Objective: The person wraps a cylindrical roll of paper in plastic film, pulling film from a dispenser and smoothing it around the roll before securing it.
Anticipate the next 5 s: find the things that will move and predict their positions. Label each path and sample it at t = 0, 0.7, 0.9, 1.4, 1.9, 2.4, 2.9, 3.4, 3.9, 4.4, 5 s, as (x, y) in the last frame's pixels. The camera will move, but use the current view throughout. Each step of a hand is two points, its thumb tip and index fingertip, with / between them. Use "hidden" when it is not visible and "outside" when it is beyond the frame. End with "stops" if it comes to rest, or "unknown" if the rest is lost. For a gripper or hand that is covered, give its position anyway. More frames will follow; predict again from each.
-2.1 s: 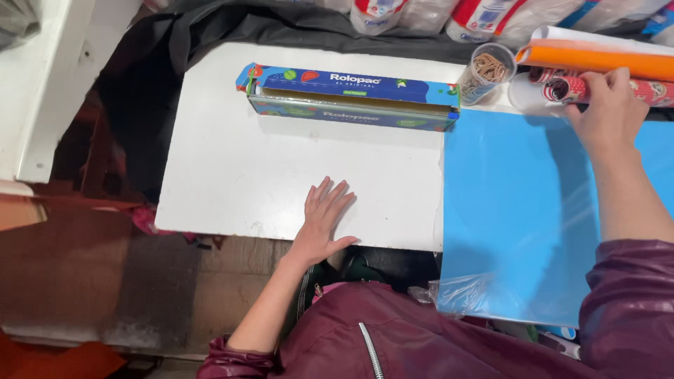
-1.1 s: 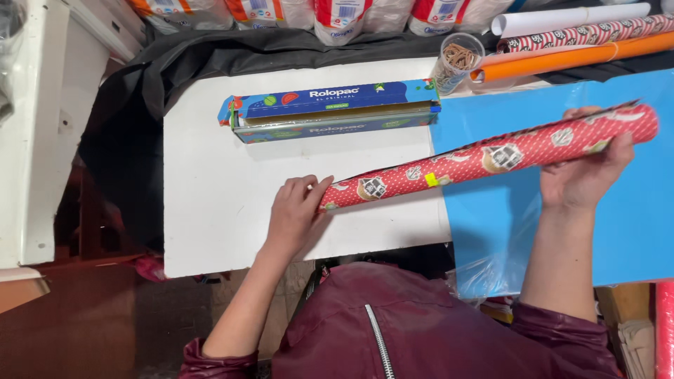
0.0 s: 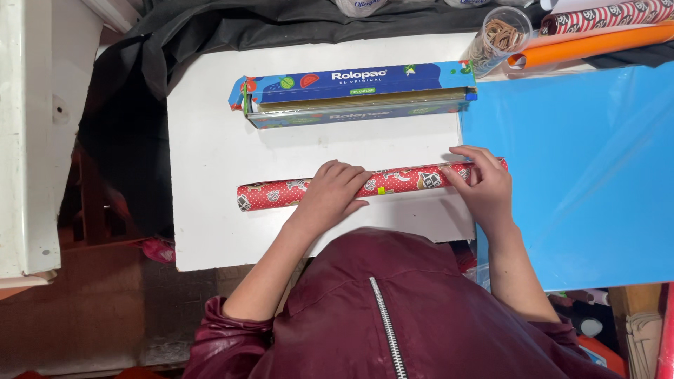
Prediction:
Rolopac film dispenser box: (356, 98) (358, 95) (356, 95) (358, 93) (354, 91) (356, 90) (357, 90) (351, 83) (347, 72) (338, 72) (338, 72)
clear plastic film sheet: hidden hidden hidden hidden hidden hidden (362, 104) (356, 93) (350, 66) (355, 38) (356, 32)
left hand: (365, 205)/(368, 173) (267, 137)/(261, 121) (250, 147)/(243, 134) (203, 164)/(207, 152) (227, 141)/(225, 130) (270, 111)/(255, 110) (262, 108)/(258, 113) (252, 96)/(250, 101) (235, 69)/(237, 73) (214, 23)/(211, 36) (189, 13)/(188, 37)
right hand: (452, 167)/(461, 149) (472, 104)/(473, 91) (460, 101)/(460, 94) (316, 110)/(315, 105) (249, 124)/(242, 107) (482, 91)/(478, 88) (461, 90)/(468, 95) (450, 76)/(455, 79) (470, 51)/(473, 57) (513, 7)/(514, 15) outside/(562, 20)

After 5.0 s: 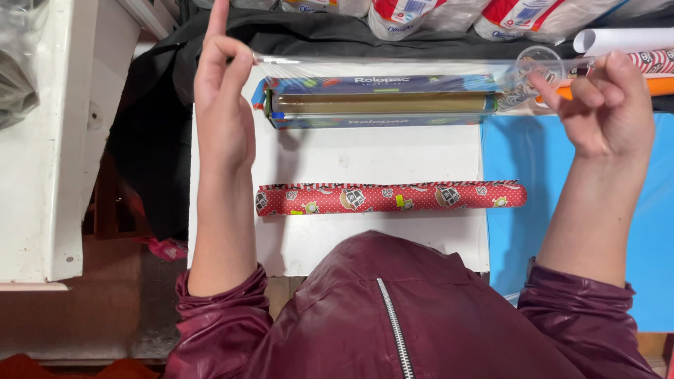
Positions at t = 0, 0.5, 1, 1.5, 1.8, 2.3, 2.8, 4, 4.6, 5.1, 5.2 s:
red polka-dot wrapping paper roll: (392, 197) (392, 197) (392, 197) (390, 189) (390, 191) (389, 180) (406, 182) (428, 176) stops
clear plastic film sheet: (405, 76) (388, 167) (388, 170) (383, 166) (380, 164) (386, 168) (391, 162) (395, 163) (387, 174) (390, 169) (396, 163)
left hand: (249, 53)/(244, 73) (275, 214)/(271, 226) (282, 223)/(279, 234) (284, 209)/(284, 219) (274, 206)/(271, 215) (284, 215)/(282, 224) (301, 203)/(300, 210) (306, 204)/(303, 213) (284, 224)/(286, 231) (278, 209)/(278, 216) (279, 192)/(277, 198)
right hand: (608, 56)/(609, 78) (526, 201)/(535, 217) (502, 213)/(507, 225) (497, 206)/(493, 211) (489, 202)/(487, 206) (501, 211)/(505, 216) (506, 204)/(511, 207) (506, 208)/(510, 215) (490, 218)/(492, 222) (519, 212)/(518, 217) (534, 193)/(531, 199)

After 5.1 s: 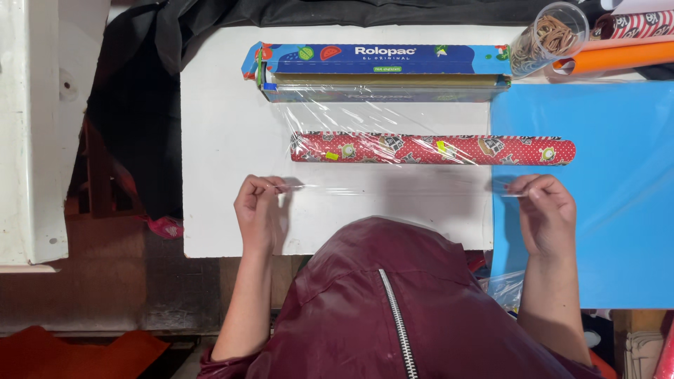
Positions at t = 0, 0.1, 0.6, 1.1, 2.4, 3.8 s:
clear plastic film sheet: (392, 142) (398, 135) (399, 90) (411, 38) (387, 143) (388, 146)
left hand: (272, 185)/(271, 193) (271, 167)/(270, 174) (289, 94)/(291, 100) (251, 38)/(248, 51) (282, 207)/(285, 209) (296, 152)/(286, 132)
right hand: (529, 188)/(528, 192) (548, 167)/(544, 174) (544, 84)/(545, 87) (639, 8)/(633, 10) (497, 198)/(494, 202) (572, 137)/(584, 128)

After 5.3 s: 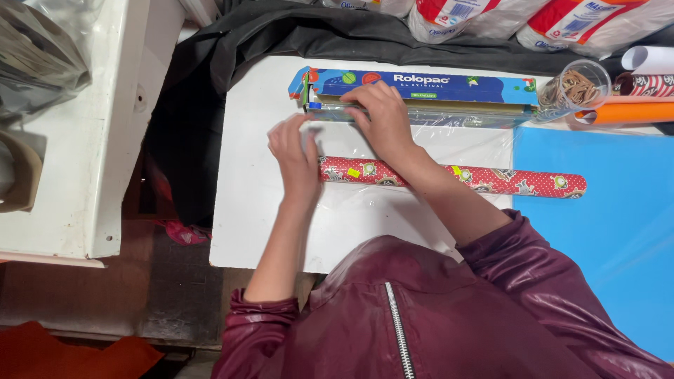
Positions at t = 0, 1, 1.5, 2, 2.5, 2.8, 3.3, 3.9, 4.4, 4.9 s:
left hand: (320, 137)/(320, 121) (315, 110)/(311, 103) (314, 109)/(311, 102) (313, 109)/(312, 102) (327, 109)/(325, 102) (319, 106)/(314, 97) (328, 117)/(322, 116) (321, 117)/(319, 116) stops
right hand: (345, 112)/(342, 103) (354, 110)/(350, 106) (330, 118)/(326, 113) (325, 135)/(316, 132) (409, 123)/(402, 115) (379, 124)/(374, 118) (330, 106)/(325, 107) (339, 107)/(333, 108) (418, 113)/(412, 114) (531, 114)/(523, 117)

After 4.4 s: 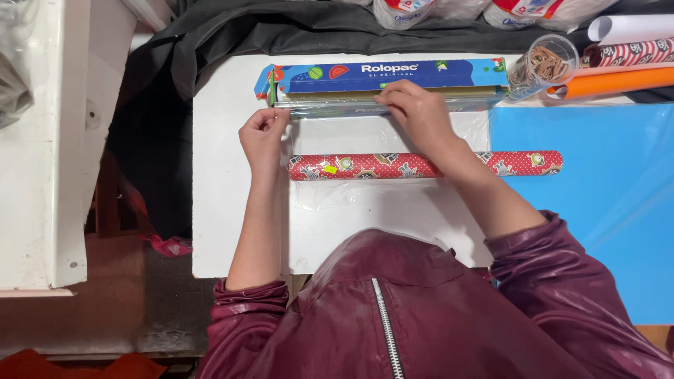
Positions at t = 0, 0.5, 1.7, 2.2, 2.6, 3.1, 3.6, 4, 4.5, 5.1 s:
red polka-dot wrapping paper roll: (423, 165) (423, 165) (426, 169) (431, 171) (427, 167) (432, 166) (430, 171) (434, 170) (445, 168) (450, 184)
clear plastic film sheet: (390, 161) (389, 163) (393, 169) (394, 171) (389, 168) (395, 168) (391, 171) (393, 170) (398, 168) (390, 200)
left hand: (291, 114)/(288, 114) (288, 112)/(287, 114) (258, 149)/(256, 145) (297, 192)/(278, 156) (308, 199)/(286, 164) (293, 203)/(274, 172) (277, 197)/(279, 161) (347, 184)/(346, 163) (342, 181)/(349, 157) (305, 207)/(329, 172)
right hand: (388, 104)/(382, 106) (501, 95)/(493, 98) (504, 144)/(510, 139) (463, 191)/(471, 141) (490, 183)/(499, 134) (492, 181)/(499, 132) (471, 188)/(477, 146) (440, 183)/(446, 154) (455, 180)/(453, 152) (476, 192)/(459, 173)

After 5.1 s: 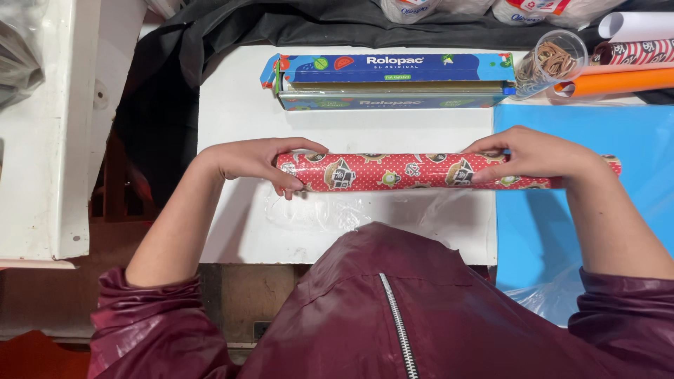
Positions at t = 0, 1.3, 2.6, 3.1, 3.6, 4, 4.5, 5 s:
red polka-dot wrapping paper roll: (444, 172) (427, 146) stops
clear plastic film sheet: (388, 189) (391, 155) (393, 146) (392, 142) (392, 140) (392, 142) (387, 140) (383, 139)
left hand: (300, 189)/(326, 158) (372, 168)/(366, 166) (370, 143)/(367, 143) (370, 140)/(364, 142) (378, 171)/(370, 132) (315, 159)/(319, 142) (287, 137)/(284, 139) (289, 133)/(284, 136)
right hand: (472, 182)/(457, 163) (442, 155)/(440, 140) (430, 161)/(446, 144) (465, 126)/(470, 129) (458, 123)/(467, 124) stops

